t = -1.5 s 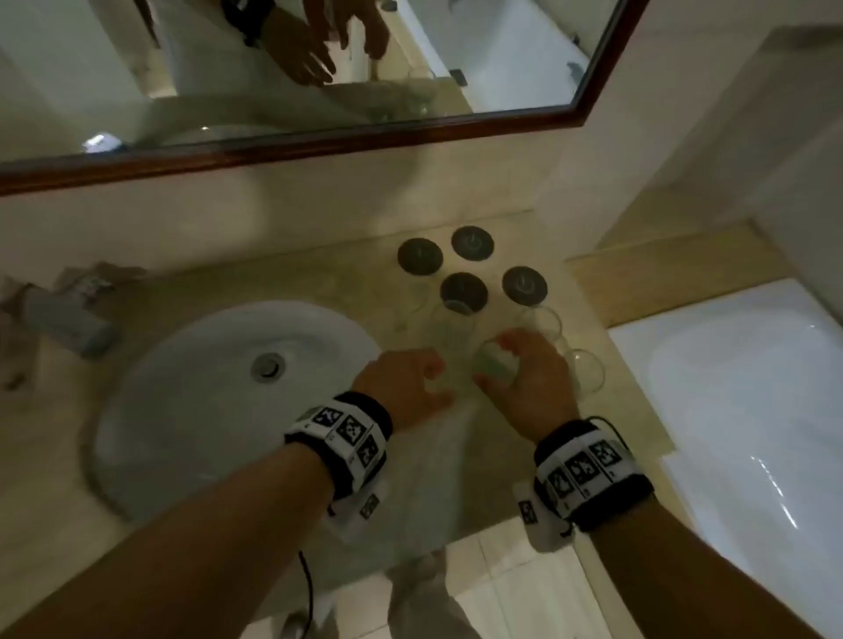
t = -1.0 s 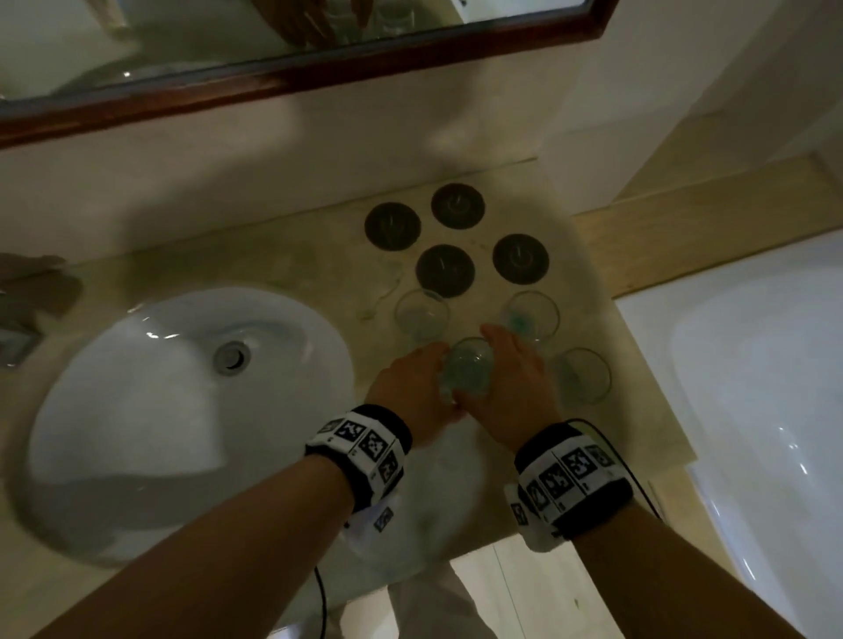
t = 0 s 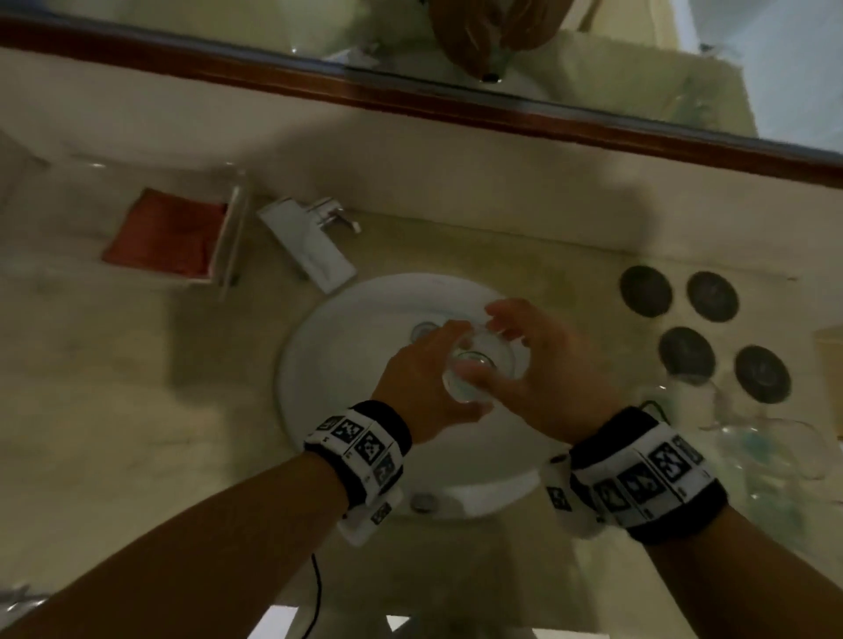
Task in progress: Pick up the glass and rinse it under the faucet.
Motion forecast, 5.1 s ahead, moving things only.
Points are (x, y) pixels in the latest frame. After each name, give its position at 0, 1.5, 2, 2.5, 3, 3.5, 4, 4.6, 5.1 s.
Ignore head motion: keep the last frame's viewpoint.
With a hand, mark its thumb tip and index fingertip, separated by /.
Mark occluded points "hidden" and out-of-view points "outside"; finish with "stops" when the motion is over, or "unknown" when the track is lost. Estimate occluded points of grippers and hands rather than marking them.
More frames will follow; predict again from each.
clear drinking glass: (477, 368) (361, 323) (375, 345) (366, 329) (362, 324) (361, 330) (362, 324) (365, 338) (370, 368)
left hand: (495, 409)/(474, 336) (387, 346)/(352, 308) (373, 322)/(381, 348) (362, 310)/(372, 328) (382, 328)/(364, 316) (365, 320)/(372, 333) (387, 352)/(359, 320) (378, 334)/(370, 339) (377, 344)/(372, 372)
right hand: (459, 364)/(483, 310) (388, 350)/(368, 305) (372, 335)/(392, 348) (363, 318)/(394, 335) (354, 337)/(370, 315) (355, 334)/(371, 339) (373, 365)/(376, 324) (358, 350)/(377, 337) (364, 274)/(378, 257)

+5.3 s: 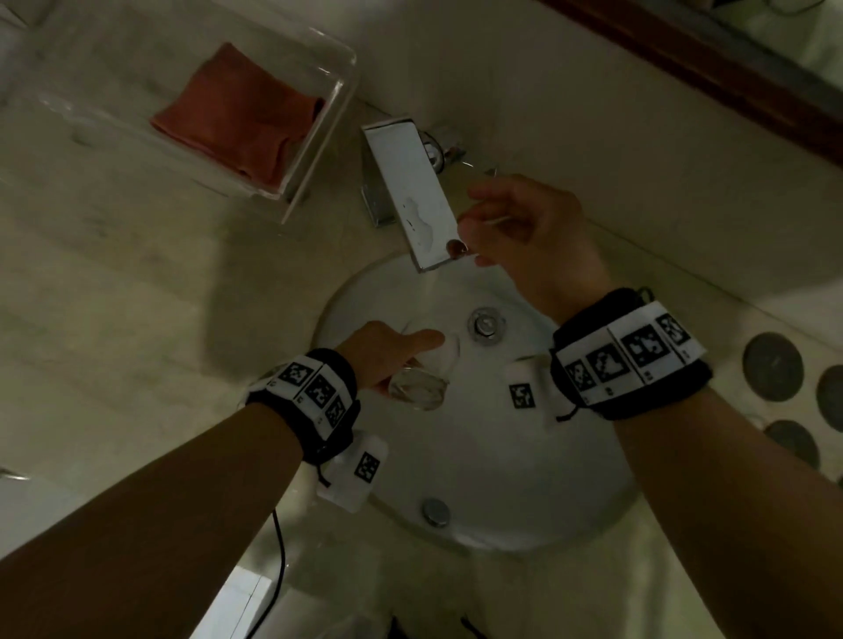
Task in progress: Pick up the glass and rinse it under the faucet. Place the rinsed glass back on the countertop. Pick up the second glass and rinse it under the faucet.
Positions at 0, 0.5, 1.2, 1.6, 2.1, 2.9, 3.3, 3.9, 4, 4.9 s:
clear drinking glass: (424, 368) (415, 368) (489, 417) (626, 497) (647, 559) (661, 571) stops
clear drinking glass: hidden hidden (761, 512) (761, 512) (761, 512) (806, 482) (570, 370) (440, 335) (436, 325) (428, 303)
chrome faucet lever: (476, 166) (449, 158) (469, 175) (469, 175) (469, 175) (469, 175) (469, 175) (469, 175) (465, 174) (477, 166)
left hand: (438, 333)/(421, 366) (422, 341)/(407, 365) (527, 396)/(496, 408) (657, 595)/(665, 509) outside/(719, 581) (733, 590)/(725, 441) (587, 441)/(580, 323) (450, 381)/(436, 305) (448, 370)/(432, 296) (446, 339)/(418, 274)
right hand: (462, 226)/(470, 196) (462, 176)/(466, 206) (539, 385)/(534, 402) (655, 566)/(713, 510) (780, 569)/outside (785, 528)/outside (539, 430)/(640, 319) (476, 216)/(487, 204) (464, 198)/(470, 210) (465, 314)/(441, 277)

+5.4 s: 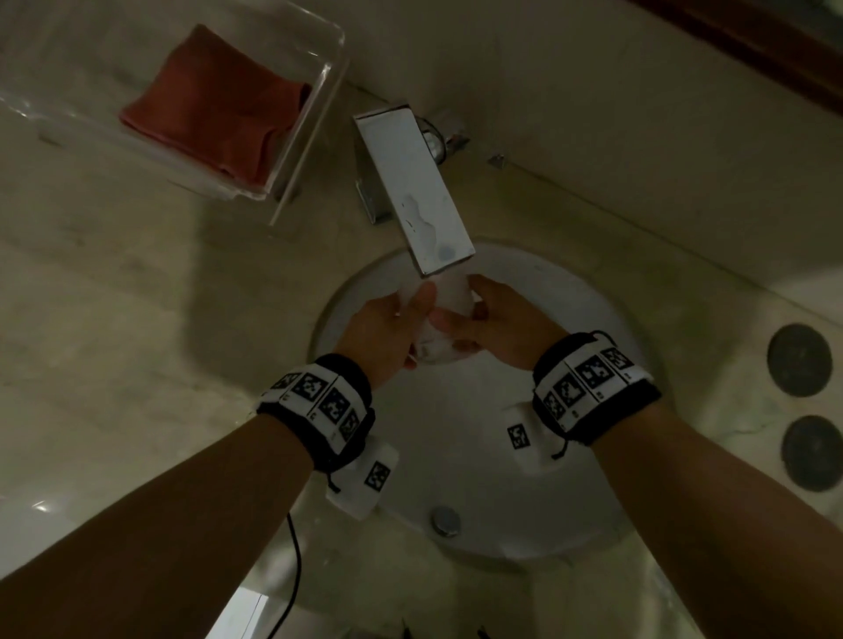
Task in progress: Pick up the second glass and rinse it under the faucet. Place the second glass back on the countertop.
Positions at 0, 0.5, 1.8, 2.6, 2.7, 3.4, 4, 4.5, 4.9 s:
clear drinking glass: (439, 320) (441, 322) (433, 298) (451, 363) (456, 362) (449, 372) (525, 425) (753, 482) (744, 491)
clear drinking glass: outside outside outside outside outside outside outside outside (836, 562)
chrome faucet lever: (481, 153) (481, 153) (481, 153) (481, 153) (481, 153) (470, 164) (478, 175) stops
left hand: (430, 282)/(434, 316) (425, 277)/(440, 314) (447, 332)/(417, 284) (458, 310)/(445, 355) (466, 325)/(446, 354) (461, 360)/(432, 349) (587, 405)/(550, 425) outside/(819, 503) (797, 578)/(830, 512)
right hand: (422, 316)/(438, 289) (436, 282)/(437, 322) (431, 341)/(440, 277) (449, 317)/(464, 367) (471, 298)/(483, 303) (482, 180)/(482, 163) (640, 398)/(637, 382) outside outside

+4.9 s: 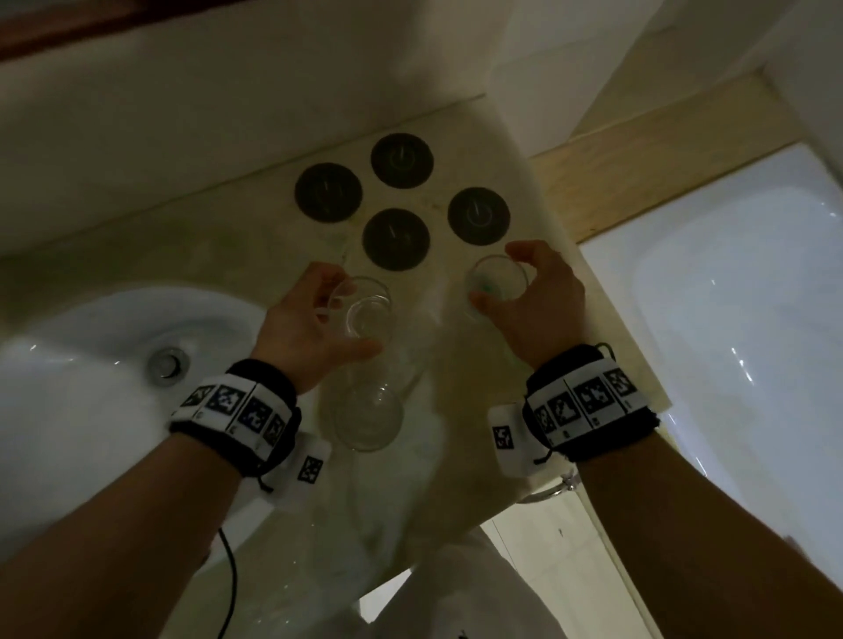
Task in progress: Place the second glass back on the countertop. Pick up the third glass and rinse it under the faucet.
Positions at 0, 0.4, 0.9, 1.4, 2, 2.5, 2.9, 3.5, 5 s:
clear drinking glass: (495, 282) (486, 283) (381, 215) (63, 370) (66, 407) (53, 406) (67, 403) (124, 416) (98, 411)
left hand: (380, 345)/(350, 284) (388, 343)/(360, 281) (274, 324)/(229, 241) outside outside outside (4, 447)/outside outside/(50, 459) outside/(10, 422)
right hand: (470, 290)/(508, 248) (457, 307)/(496, 247) (286, 270)/(331, 171) outside outside outside outside outside/(59, 442) outside

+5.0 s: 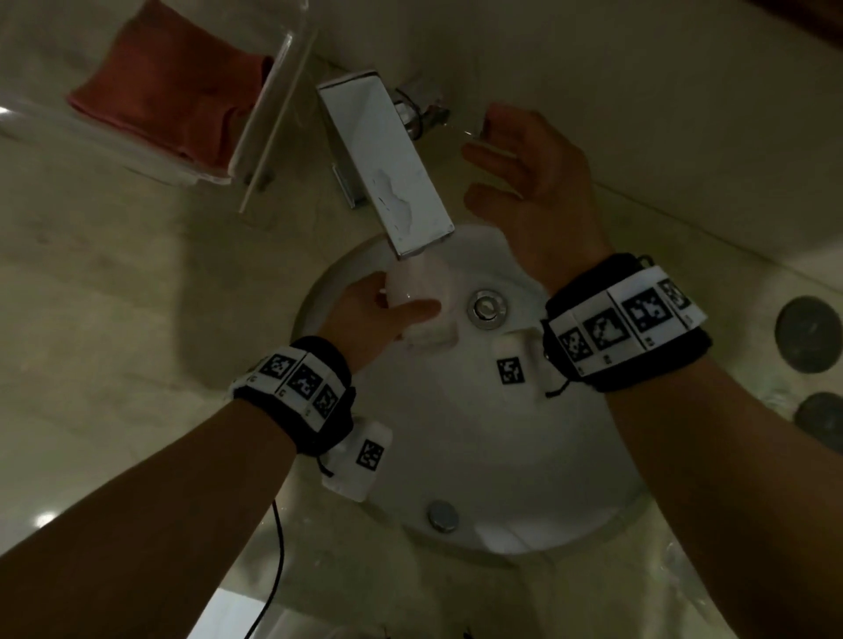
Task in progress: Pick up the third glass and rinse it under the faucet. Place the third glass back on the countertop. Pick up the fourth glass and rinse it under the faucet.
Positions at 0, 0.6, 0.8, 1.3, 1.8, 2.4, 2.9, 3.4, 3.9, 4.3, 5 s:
clear drinking glass: (423, 302) (416, 301) (422, 343) (514, 391) outside outside outside outside outside outside hidden
clear drinking glass: outside outside outside outside outside (824, 622) (794, 614) outside outside (530, 363) (436, 277)
chrome faucet lever: (465, 129) (463, 129) (449, 137) (459, 141) (459, 141) (459, 141) (459, 141) (459, 141) (459, 141) (459, 141) (446, 121)
left hand: (437, 303)/(417, 286) (429, 289)/(423, 294) (438, 303)/(422, 341) (547, 342)/(501, 361) outside outside outside outside outside (576, 483)/(571, 359) (487, 324)/(430, 251)
right hand: (468, 199)/(488, 119) (471, 173)/(483, 122) (464, 180)/(466, 128) (563, 323)/(573, 291) outside outside outside outside outside (659, 349)/(669, 316) (467, 136)/(470, 138)

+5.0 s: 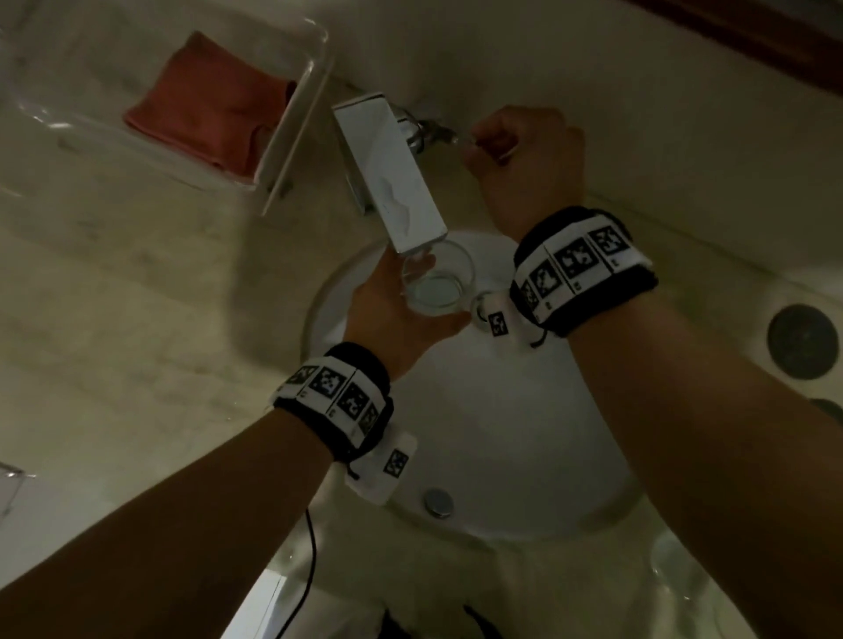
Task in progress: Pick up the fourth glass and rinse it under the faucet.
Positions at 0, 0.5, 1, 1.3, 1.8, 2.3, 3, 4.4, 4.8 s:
clear drinking glass: (439, 278) (423, 278) (428, 312) (430, 326) (432, 288) (427, 279) (426, 305) (472, 384) (560, 494)
left hand: (479, 318)/(429, 252) (453, 313)/(414, 252) (424, 277)/(416, 294) (413, 272)/(417, 314) (438, 307)/(424, 270) (438, 312)/(411, 237) (430, 253)/(422, 286) (531, 374)/(498, 388) outside/(634, 549)
right hand: (463, 147)/(466, 149) (449, 333)/(445, 259) (404, 309)/(429, 294) (417, 288)/(433, 336) (422, 327)/(431, 265) (414, 320)/(428, 241) (436, 252)/(451, 247) (536, 373)/(553, 354) (647, 610)/(681, 552)

